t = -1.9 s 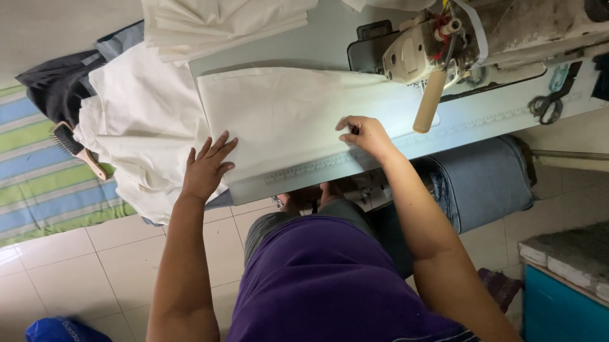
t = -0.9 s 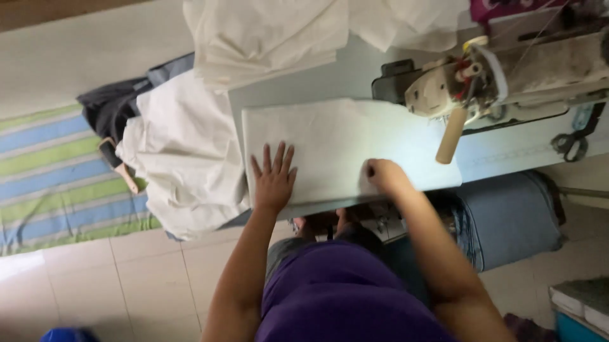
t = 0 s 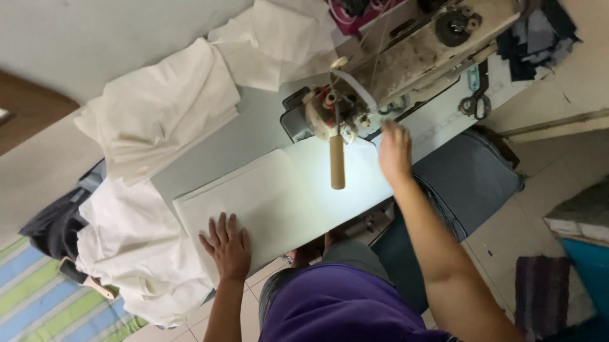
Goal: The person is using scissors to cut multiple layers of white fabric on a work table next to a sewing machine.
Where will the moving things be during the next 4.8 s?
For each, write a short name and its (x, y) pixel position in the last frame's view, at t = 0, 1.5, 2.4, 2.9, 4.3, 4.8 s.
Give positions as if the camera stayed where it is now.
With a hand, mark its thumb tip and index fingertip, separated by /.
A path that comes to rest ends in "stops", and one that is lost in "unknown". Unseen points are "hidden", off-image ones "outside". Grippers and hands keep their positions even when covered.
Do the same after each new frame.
large metal tailor scissors: (407, 99) (407, 99) (407, 99) (410, 104) (312, 239) (303, 233)
folded white fabric layers: (252, 211) (239, 210) (232, 209) (230, 218) (215, 212) (217, 219)
left hand: (246, 229)/(236, 211) (219, 282)/(192, 268) (251, 221)/(244, 200) (276, 188)/(266, 168) (290, 223)/(270, 190) (292, 228)/(269, 196)
right hand: (379, 138)/(376, 129) (305, 224)/(311, 207) (367, 153)/(368, 151) (393, 121)/(399, 113) (317, 272)/(328, 274) (305, 260)/(319, 263)

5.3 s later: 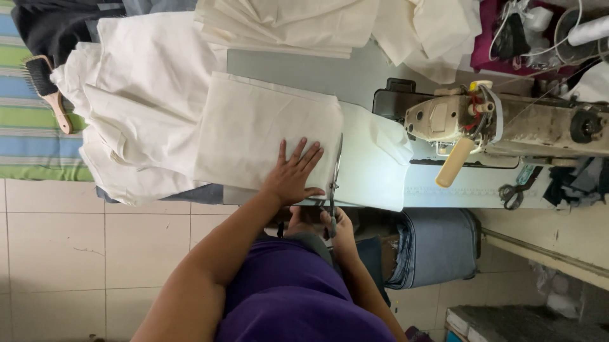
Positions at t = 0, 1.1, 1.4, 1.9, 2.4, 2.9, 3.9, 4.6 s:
large metal tailor scissors: (334, 186) (355, 152) (386, 203) (386, 225) (360, 209) (355, 239) (355, 217) (352, 213)
folded white fabric layers: (268, 136) (270, 139) (272, 138) (272, 138) (322, 121) (331, 118) (327, 118) (328, 123)
small white fabric piece: (374, 160) (374, 160) (380, 160) (446, 41) stops
left hand: (326, 195)/(322, 150) (332, 190)/(327, 153) (361, 160)/(368, 135) (398, 83)/(406, 46) (340, 156)/(348, 126) (333, 145)/(332, 120) (334, 154)/(333, 129) (335, 163)/(337, 139)
right hand: (319, 211)/(326, 221) (338, 175)/(345, 188) (361, 234)/(372, 241) (367, 258)/(367, 253) (353, 244)/(353, 238) (348, 275)/(353, 269) (347, 247)/(354, 254) (341, 244)/(350, 250)

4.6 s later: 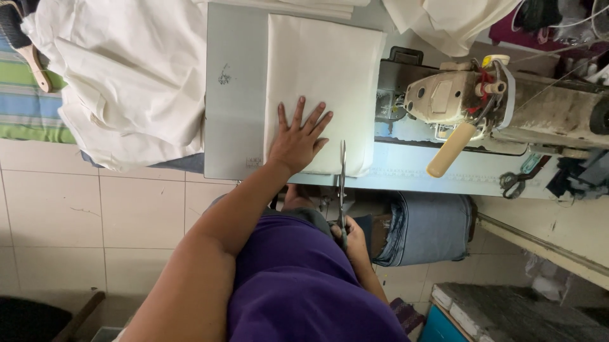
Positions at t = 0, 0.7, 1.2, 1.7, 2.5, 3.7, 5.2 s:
large metal tailor scissors: (342, 195) (341, 188) (341, 183) (340, 167) (341, 151) (346, 118) (377, 220)
folded white fabric layers: (322, 95) (319, 101) (318, 108) (319, 113) (317, 116) (314, 116) (287, 85)
left hand: (327, 140)/(332, 114) (332, 173)/(329, 128) (327, 182)/(326, 138) (327, 177)/(326, 141) (330, 111)/(327, 80) (333, 96)/(334, 66) (271, 126)/(292, 105)
right hand: (328, 225)/(337, 231) (324, 221)/(335, 225) (327, 212)/(336, 215) (327, 196)/(336, 204) (328, 174)/(334, 187) (333, 140)/(339, 154) (352, 247)/(357, 249)

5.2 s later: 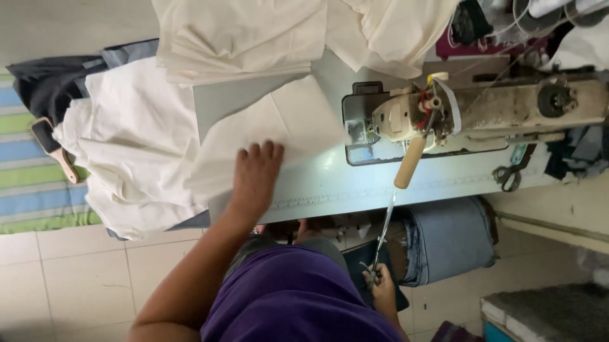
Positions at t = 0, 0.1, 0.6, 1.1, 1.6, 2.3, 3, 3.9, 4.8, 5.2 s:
large metal tailor scissors: (382, 239) (374, 239) (336, 241) (345, 220) (343, 222) (345, 213) (344, 191) (381, 215) (451, 159) (454, 158)
folded white fabric layers: (266, 138) (271, 155) (277, 165) (281, 164) (281, 163) (282, 160) (282, 165) (234, 169) (275, 30) (253, 32)
left hand: (260, 174)/(274, 153) (276, 197)/(285, 171) (296, 191)/(295, 178) (290, 179)/(294, 157) (308, 171)/(309, 147) (313, 178)/(312, 151) (314, 189)/(312, 157) (246, 174)/(253, 155) (237, 35)/(237, 18) (143, 195)/(132, 200)
right hand: (363, 271)/(369, 273) (360, 272)/(363, 272) (357, 269)/(335, 265) (375, 248)/(342, 249) (363, 245)/(341, 249) (375, 240)/(339, 245) (363, 220)/(333, 222) (379, 229)/(376, 232) (432, 170)/(443, 181) (362, 168)/(369, 162)

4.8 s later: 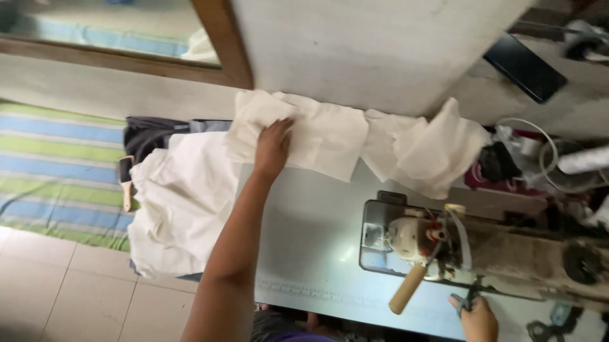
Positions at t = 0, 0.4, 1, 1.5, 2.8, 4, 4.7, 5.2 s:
large white fabric panel: hidden (171, 199) (192, 181) (235, 228) (248, 211) (246, 208) (251, 230) (273, 258)
left hand: (285, 134)/(289, 122) (170, 238)/(159, 240) (164, 216)/(161, 217) (279, 278)/(283, 268) (172, 150)/(166, 141) (161, 214)/(170, 205) (155, 268)/(181, 258) (190, 294)/(178, 294)
right hand: (451, 294)/(463, 311) (372, 271)/(381, 267) (308, 266)/(311, 258) (286, 250)/(287, 239) (341, 195)/(352, 197) (335, 213)/(336, 218) (363, 321)/(361, 321) (371, 298)/(370, 309)

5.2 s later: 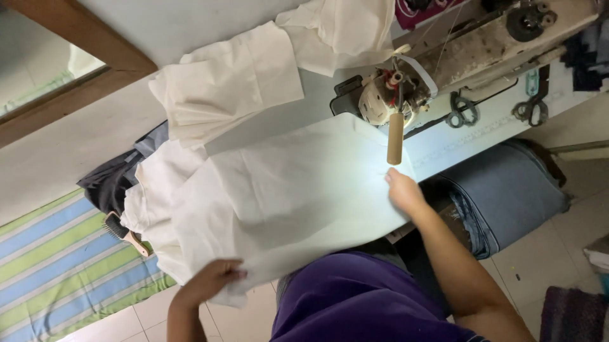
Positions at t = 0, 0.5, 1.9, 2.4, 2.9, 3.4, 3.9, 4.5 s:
large white fabric panel: (290, 199) (311, 185) (335, 178) (331, 177) (331, 176) (329, 171) (329, 174) (356, 171)
left hand: (244, 266)/(235, 273) (267, 180)/(257, 172) (273, 178)/(266, 186) (268, 171)/(261, 177) (266, 164)/(256, 174) (266, 170)/(252, 171) (313, 180)/(311, 159) (333, 186)/(336, 168)
right hand: (387, 176)/(391, 184) (392, 156)/(386, 152) (427, 117)/(431, 122) (425, 111)/(430, 120) (421, 114)/(435, 119) (396, 133)/(407, 112) (376, 167)/(375, 154) (381, 151)/(381, 132)

